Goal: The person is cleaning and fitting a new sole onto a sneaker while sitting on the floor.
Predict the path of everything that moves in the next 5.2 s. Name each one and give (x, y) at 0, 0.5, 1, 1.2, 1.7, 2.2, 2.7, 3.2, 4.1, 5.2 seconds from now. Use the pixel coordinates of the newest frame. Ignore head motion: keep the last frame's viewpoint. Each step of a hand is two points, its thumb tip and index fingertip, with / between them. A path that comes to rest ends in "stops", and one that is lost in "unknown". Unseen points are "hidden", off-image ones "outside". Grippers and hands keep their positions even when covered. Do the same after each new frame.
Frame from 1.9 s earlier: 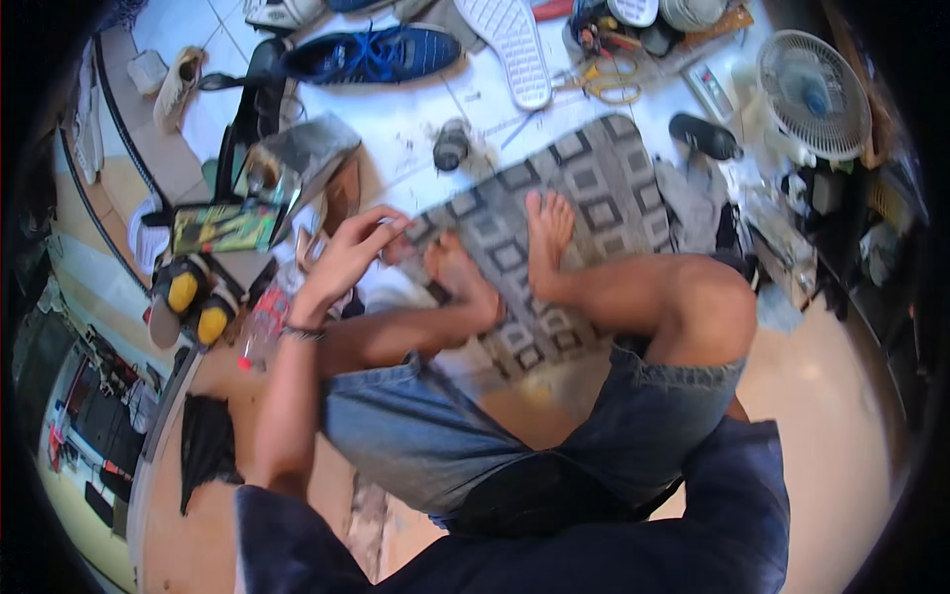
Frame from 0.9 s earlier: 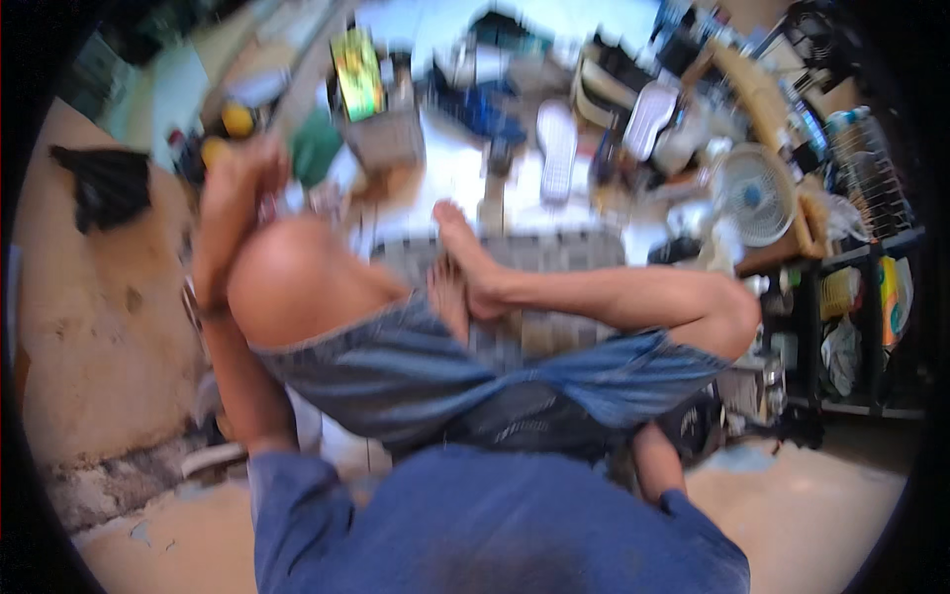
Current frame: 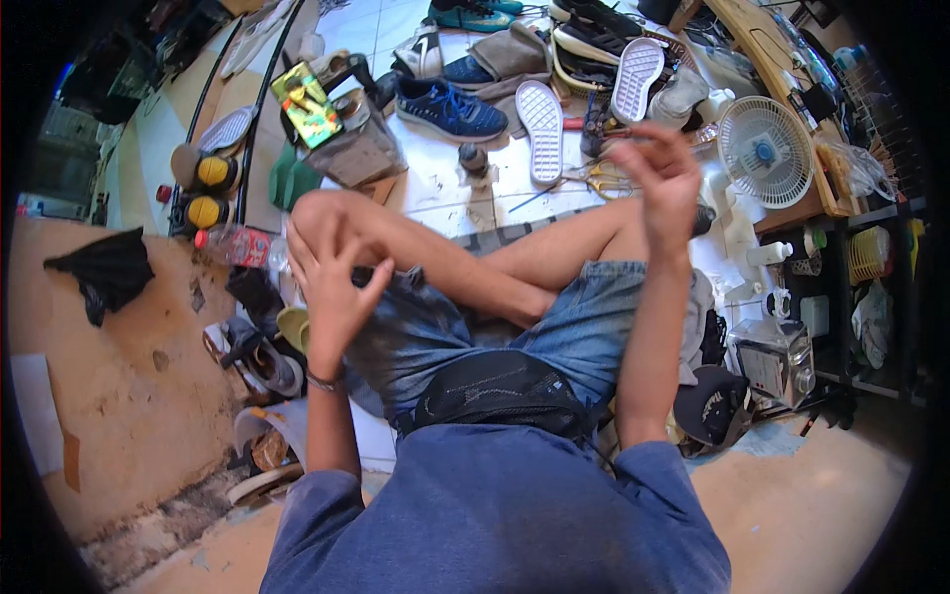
white shoe sole with grid pattern: (637, 80) (637, 80) (637, 80) (637, 80) (637, 80) (637, 80) (637, 80) (637, 80) (654, 78) (410, 224)
left hand: (384, 262)/(368, 245) (495, 231)/(499, 223) (483, 290)/(488, 271) (485, 310)/(492, 295) (488, 319)/(490, 311) (482, 279)/(483, 278) (487, 268)/(490, 267) (404, 233)/(407, 230) (366, 232)/(366, 224) (377, 219)/(429, 199)
right hand: (623, 152)/(637, 124) (543, 213)/(536, 196) (510, 280)/(514, 264) (511, 300)/(520, 289) (504, 321)/(511, 322) (503, 291)/(505, 285) (508, 272)/(515, 265) (630, 158)/(636, 159) (643, 94)/(655, 121) (566, 230)/(517, 201)

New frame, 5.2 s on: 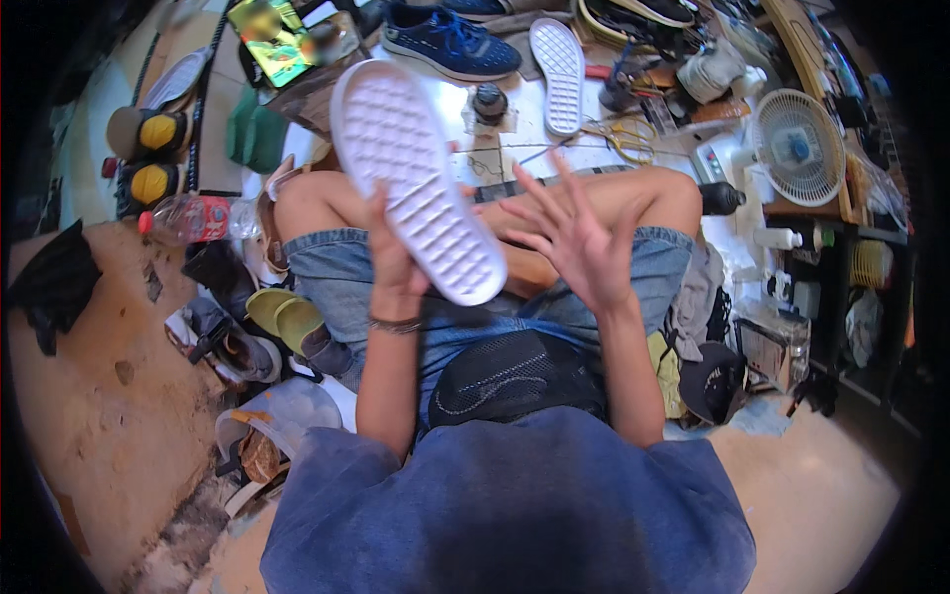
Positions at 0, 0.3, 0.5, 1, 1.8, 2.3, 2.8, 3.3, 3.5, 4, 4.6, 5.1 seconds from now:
white shoe sole with grid pattern: (416, 186) (363, 228) (377, 220) (373, 222) (373, 228) (373, 231) (415, 294) (405, 299) stops
left hand: (371, 180)/(433, 149) (308, 221)/(369, 184) (323, 209)/(387, 183) (323, 210)/(384, 189) unknown
right hand: (626, 212)/(553, 161) (649, 180)/(616, 136) (631, 181)/(627, 185) (678, 197)/(655, 235) (640, 206)/(631, 199) (539, 202)/(544, 201) (534, 187)/(517, 202) (662, 195)/(587, 121) (637, 194)/(568, 137) (503, 252)/(489, 174) (716, 65)/(734, 89) (712, 77)/(703, 85)

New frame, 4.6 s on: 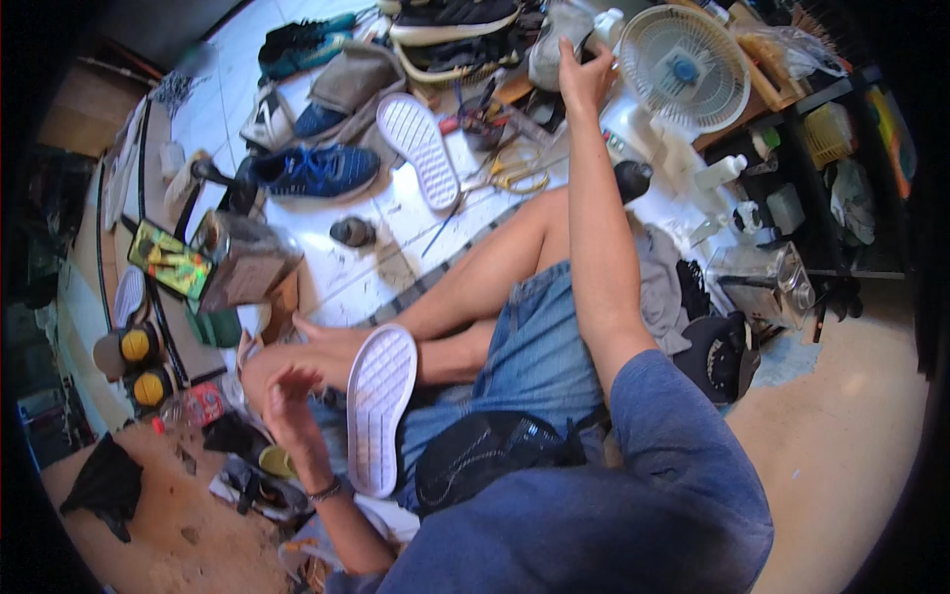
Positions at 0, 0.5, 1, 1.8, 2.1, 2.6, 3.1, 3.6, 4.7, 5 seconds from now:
white shoe sole with grid pattern: (378, 411) (378, 411) (378, 411) (394, 409) (364, 405) (369, 377) (388, 407) (379, 403) (442, 367) (442, 367)
black and white Nike sneaker: (561, 45) (566, 48) (478, 57) (577, 302) (659, 232) (611, 248) (580, 257) (560, 248) (303, 401) (278, 380)
yellow-green cloth: (646, 383) (646, 383) (646, 383) (646, 383) (646, 383) (646, 383) (646, 383) (646, 383) (649, 388) (651, 360)
left hand: (274, 397)/(288, 369) (256, 388)/(270, 372) (335, 382)/(336, 358) (363, 381)/(347, 344) (329, 388)/(299, 360) (339, 402)/(284, 403) (340, 435)/(299, 403) (292, 405)/(305, 379) (226, 441)/(230, 417) (239, 444)/(232, 439)
right hand: (555, 40)/(592, 50) (573, 48)/(573, 61) (536, 53)/(522, 54) (565, 269)/(485, 289) (701, 290)/(658, 212) (637, 267)/(652, 186) (620, 288)/(626, 241) (615, 319)/(625, 272) (652, 369)/(670, 350) (670, 365)/(670, 345)

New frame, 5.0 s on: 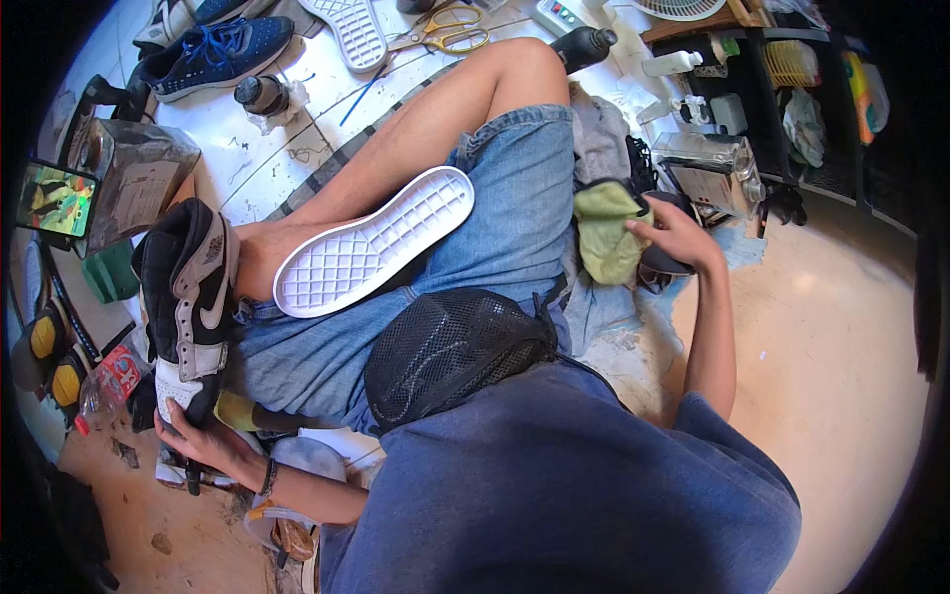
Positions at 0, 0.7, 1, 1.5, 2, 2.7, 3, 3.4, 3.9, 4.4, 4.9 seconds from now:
white shoe sole with grid pattern: (374, 248) (374, 248) (374, 248) (374, 248) (374, 248) (374, 248) (338, 288) (332, 295) (556, 253) (530, 242) (530, 242)
grey cloth: (600, 138) (631, 141) (630, 189) (272, 493) (482, 399) (377, 219) (399, 226) (422, 214) (664, 117) (556, 128) (597, 142)
yellow-green cloth: (610, 230) (599, 305) stops
left hand: (164, 404)/(157, 401) (184, 407)/(170, 401) (181, 404)/(161, 396) (512, 408)/(512, 347) (427, 440)/(396, 364) (395, 284)/(377, 285) (342, 233)/(310, 246) (366, 229)/(359, 214) (538, 158)/(512, 107) (470, 146)/(462, 149) (535, 80)/(534, 64)
right hand: (632, 236)/(627, 217) (672, 137)/(668, 132) (698, 186)/(678, 157) (622, 313)/(604, 263) (792, 210)/(772, 155) (493, 266)/(464, 246) (530, 302)/(502, 274) (531, 242)/(505, 230) (792, 182)/(784, 171) (618, 146)/(605, 134) (653, 109)/(652, 118)

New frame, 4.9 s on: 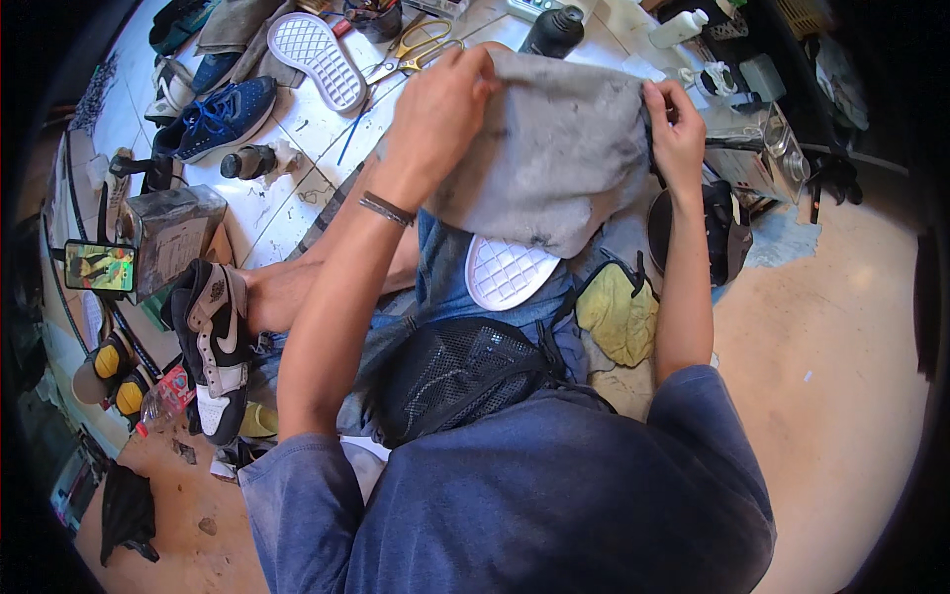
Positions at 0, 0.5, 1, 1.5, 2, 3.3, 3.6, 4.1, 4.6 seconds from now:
white shoe sole with grid pattern: (509, 269) (509, 269) (509, 269) (469, 257) (457, 249) (325, 256) (245, 204) (184, 415) (213, 468)
black and white Nike sneaker: (215, 349) (215, 349) (215, 349) (215, 349) (215, 349) (215, 349) (215, 349) (215, 349) (179, 315)
grey cloth: (552, 148) (530, 126) (500, 140) (515, 132) (496, 136) (486, 226) (396, 266) (258, 456) (276, 457)
left hand: (493, 86)/(487, 70) (480, 164)/(494, 135) (451, 212)/(445, 186) (452, 223)/(453, 205) (451, 166)/(443, 163) (307, 156)/(327, 150) (108, 267)/(120, 199) (224, 461)/(207, 387) (244, 507)/(214, 442)
right hand: (647, 87)/(651, 99) (543, 249)/(557, 218) (592, 131)/(602, 106) (583, 72)/(580, 77) (544, 157)/(534, 111) (428, 248)/(427, 178) (321, 213)/(336, 193) (205, 449)/(216, 412) (206, 326)/(197, 295)

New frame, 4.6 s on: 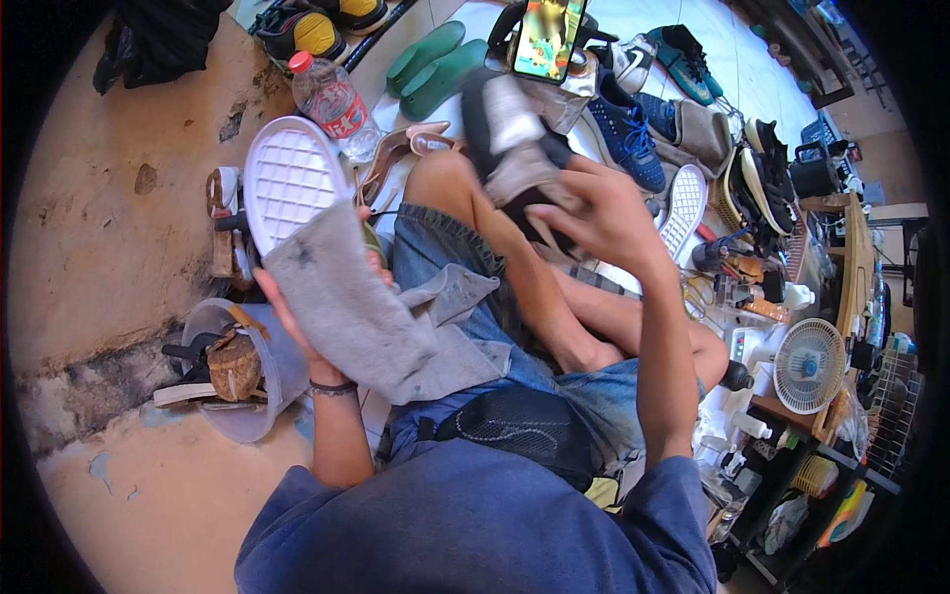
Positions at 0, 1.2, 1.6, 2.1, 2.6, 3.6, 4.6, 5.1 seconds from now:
white shoe sole with grid pattern: (304, 215) (581, 235) (604, 307) (617, 320) (611, 319) (598, 315) (596, 305) (601, 302)
black and white Nike sneaker: (524, 160) (616, 313) (634, 364) (650, 372) (643, 372) (644, 370) (637, 366) (635, 361)
grey cloth: (378, 319) (507, 332) (509, 328) (521, 330) stops
left hand: (252, 276)/(344, 210) (543, 327)/(588, 291) (570, 399)/(586, 309) (561, 377)/(587, 315) unknown
right hand: (543, 215)/(571, 202) (612, 391)/(640, 375) (633, 353)/(690, 271) (657, 332)/(718, 287) (635, 338)/(707, 277) (637, 336)/(709, 290) (648, 317)/(713, 273) (665, 300)/(711, 263)

